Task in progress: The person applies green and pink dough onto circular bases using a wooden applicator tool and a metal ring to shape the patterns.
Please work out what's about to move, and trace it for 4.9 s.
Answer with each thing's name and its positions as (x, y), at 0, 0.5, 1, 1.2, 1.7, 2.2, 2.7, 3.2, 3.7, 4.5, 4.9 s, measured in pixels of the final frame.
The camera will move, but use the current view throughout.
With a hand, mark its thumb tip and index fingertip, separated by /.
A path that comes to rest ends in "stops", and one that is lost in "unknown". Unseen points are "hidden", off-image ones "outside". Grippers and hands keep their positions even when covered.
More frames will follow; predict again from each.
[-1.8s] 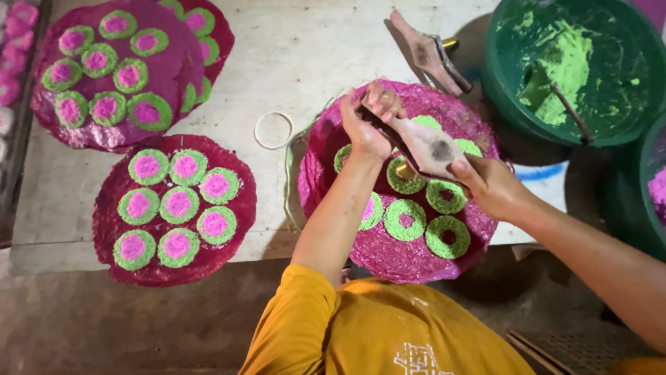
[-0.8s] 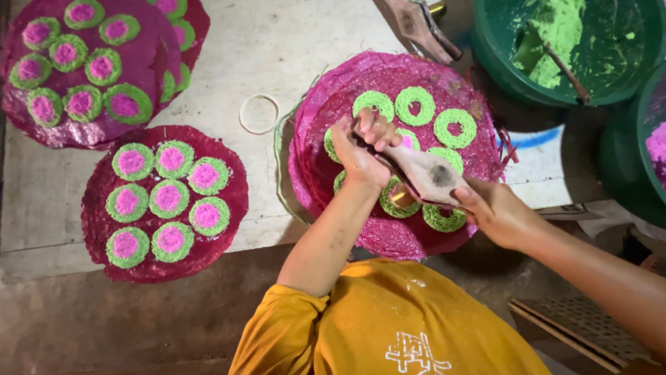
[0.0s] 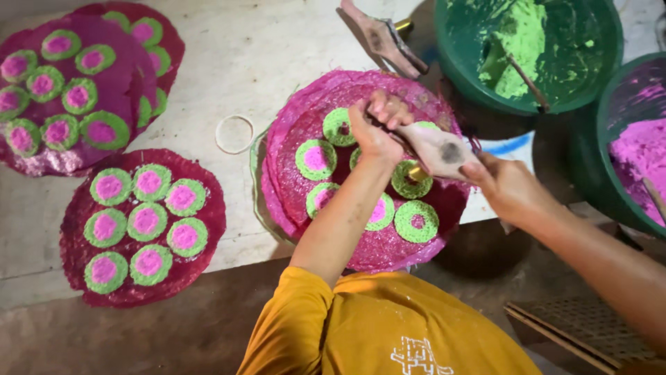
wooden press with pink dough: (437, 152) (442, 145) (478, 131) (489, 149) (573, 294) (510, 132) (635, 172) (655, 180) (615, 173) (573, 129) (599, 135)
left hand: (362, 95)/(374, 111) (361, 92)/(379, 103) (401, 182)/(406, 156) (424, 194)/(432, 156) (565, 336)/(569, 324) (504, 186)/(497, 190) (637, 204)/(645, 199) (653, 212)/(658, 201) (610, 201)/(612, 200) (582, 156)/(582, 147) (612, 161)/(608, 147)
right hand: (465, 165)/(468, 164) (472, 158)/(469, 157) (511, 159)/(495, 169) (513, 190)/(502, 167) (648, 337)/(652, 278) outside outside outside outside outside (638, 147)/(633, 145)

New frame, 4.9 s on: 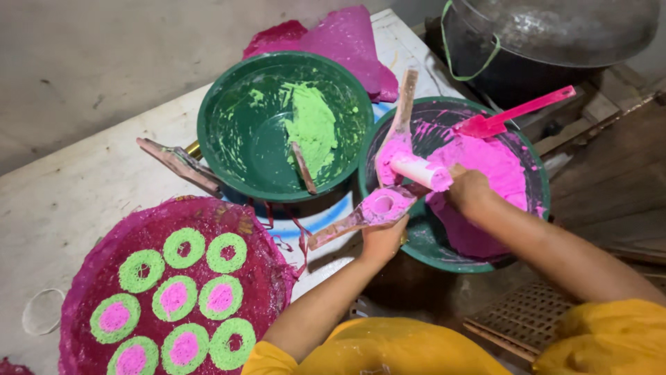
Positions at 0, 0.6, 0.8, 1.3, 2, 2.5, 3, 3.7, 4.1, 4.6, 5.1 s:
wooden press with pink dough: (387, 198) (312, 166) (309, 206) (233, 253) (178, 268) (176, 278) (173, 286) (126, 269) (125, 252) (256, 243) (178, 348)
wooden spatula for pink dough: hidden (460, 195) (409, 203) (271, 257) (201, 262) (192, 276) (191, 278) (218, 259) (237, 263) hidden hidden
left hand: (406, 218)/(400, 205) (342, 169)/(328, 143) (333, 218)/(329, 176) (221, 256)/(236, 236) (156, 275)/(166, 249) (186, 267)/(196, 267) (183, 275)/(172, 251) (134, 265)/(111, 235) (141, 235)/(67, 215) (269, 275)/(269, 254) (220, 348)/(215, 323)
right hand: (446, 186)/(446, 184) (517, 203)/(494, 201) (457, 203)/(436, 196) (321, 254)/(284, 236) (270, 238)/(239, 225) (242, 264)/(211, 252) (194, 289)/(174, 273) (241, 272)/(230, 253) (273, 264)/(259, 246) (409, 185)/(423, 144) (197, 353)/(140, 339)

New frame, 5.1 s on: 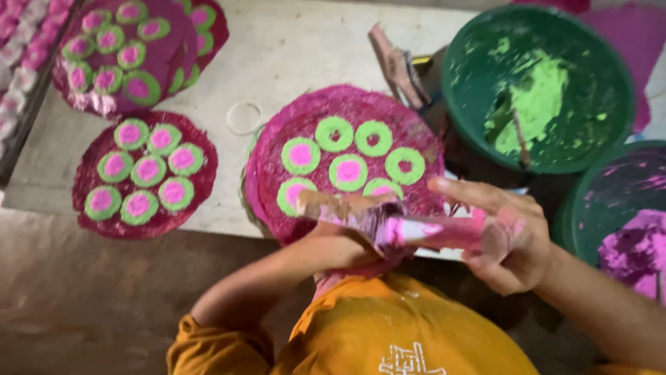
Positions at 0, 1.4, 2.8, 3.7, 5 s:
wooden press with pink dough: (401, 229) (385, 216) (417, 132) (362, 104) (380, 103)
left hand: (405, 249)/(397, 225) (284, 168)/(308, 171) (342, 67)/(356, 71) (278, 45)/(291, 52) (323, 132)/(325, 107)
right hand: (465, 250)/(464, 211) (427, 222)/(435, 260) (451, 149)/(444, 179) (393, 118)/(400, 147) (398, 121)/(398, 146)

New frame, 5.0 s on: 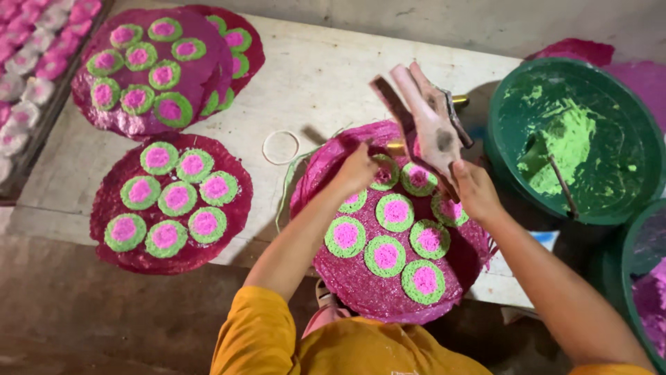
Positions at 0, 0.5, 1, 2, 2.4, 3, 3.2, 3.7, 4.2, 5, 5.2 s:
wooden press with pink dough: (435, 141) (542, 227) (549, 294) (533, 265) stops
round mesh mat with nine dough rounds: (393, 221) (393, 221) (393, 221) (393, 221) (399, 226) (403, 216) (406, 222) (403, 223) (344, 173) (244, 184) (240, 183)
left hand: (373, 165)/(373, 138) (377, 179)/(393, 164) (310, 206)/(312, 182) (333, 211)/(327, 205) (336, 207)/(326, 193) (330, 203)/(326, 193) (326, 204)/(330, 186) (337, 203)/(346, 179) (243, 168)/(246, 128) (170, 202)/(165, 189) (260, 226)/(263, 210)
right hand: (459, 163)/(449, 184) (552, 278)/(503, 252) (534, 322)/(568, 338) (482, 243)/(495, 239) (471, 240)/(486, 232) (463, 235)/(477, 235) (471, 237)/(480, 240) unknown

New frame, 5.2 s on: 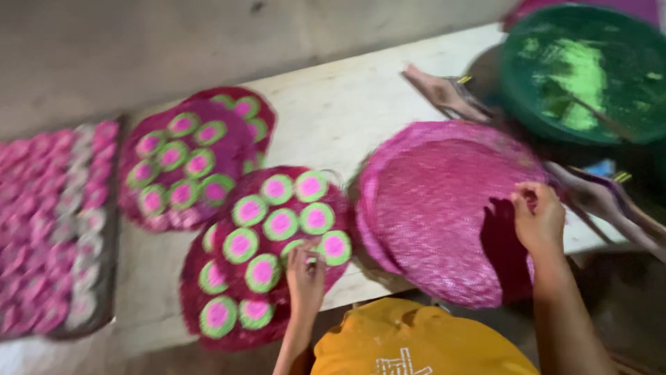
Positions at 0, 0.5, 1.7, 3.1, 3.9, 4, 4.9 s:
wooden press with green dough: (447, 96) (447, 96) (447, 96) (467, 151) (484, 267) (472, 261) (472, 210)
white shaping ring: hidden hidden hidden (425, 228) (411, 214) stops
empty round mesh mat: (458, 214) (461, 207) (450, 193) stops
left hand: (317, 260)/(314, 244) (385, 246)/(353, 227) (346, 174)/(330, 170) (465, 210)/(437, 175) (486, 274)/(491, 258) (458, 267)/(459, 255) (490, 237)/(482, 228)
right hand: (512, 195)/(518, 188) (540, 207)/(553, 197) (568, 194)/(570, 187) (510, 155)/(496, 142) (554, 195)/(534, 190) (553, 193)/(533, 188) (665, 172)/(652, 180)

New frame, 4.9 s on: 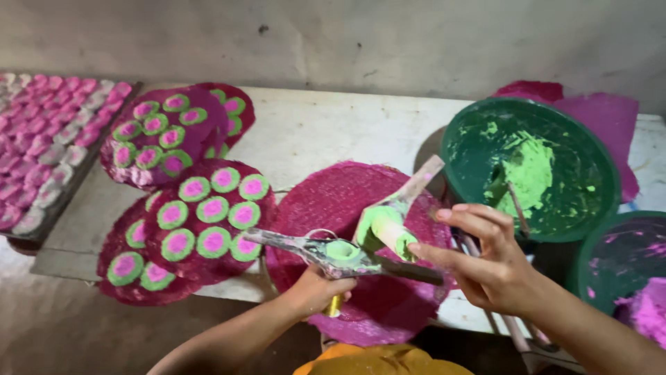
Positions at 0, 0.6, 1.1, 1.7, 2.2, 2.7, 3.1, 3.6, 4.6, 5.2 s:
wooden press with green dough: (349, 253) (438, 195) (480, 167) (485, 163) (488, 159) (462, 208) (365, 222) (330, 205) (329, 238) (339, 245)
wooden stick for green dough: (517, 208) (528, 183) (536, 185) (582, 171) (578, 203) (568, 188) (508, 212) (422, 233) (460, 212) (460, 211)
left hand: (355, 283)/(356, 273) (447, 211)/(446, 203) (492, 179)/(484, 169) (498, 170)/(475, 157) (498, 165)/(473, 149) (466, 209)/(452, 181) (371, 223)/(374, 215) (345, 203)/(337, 180) (353, 243)/(346, 217) (352, 237)/(337, 205)
right hand: (449, 251)/(413, 249) (537, 201)/(541, 187) (554, 192)/(547, 188) (618, 185)/(587, 182) (594, 207)/(573, 206) (577, 194)/(557, 188) (494, 234)/(466, 217) (415, 240)/(408, 219) (440, 230)/(412, 215) (434, 231)/(416, 219)

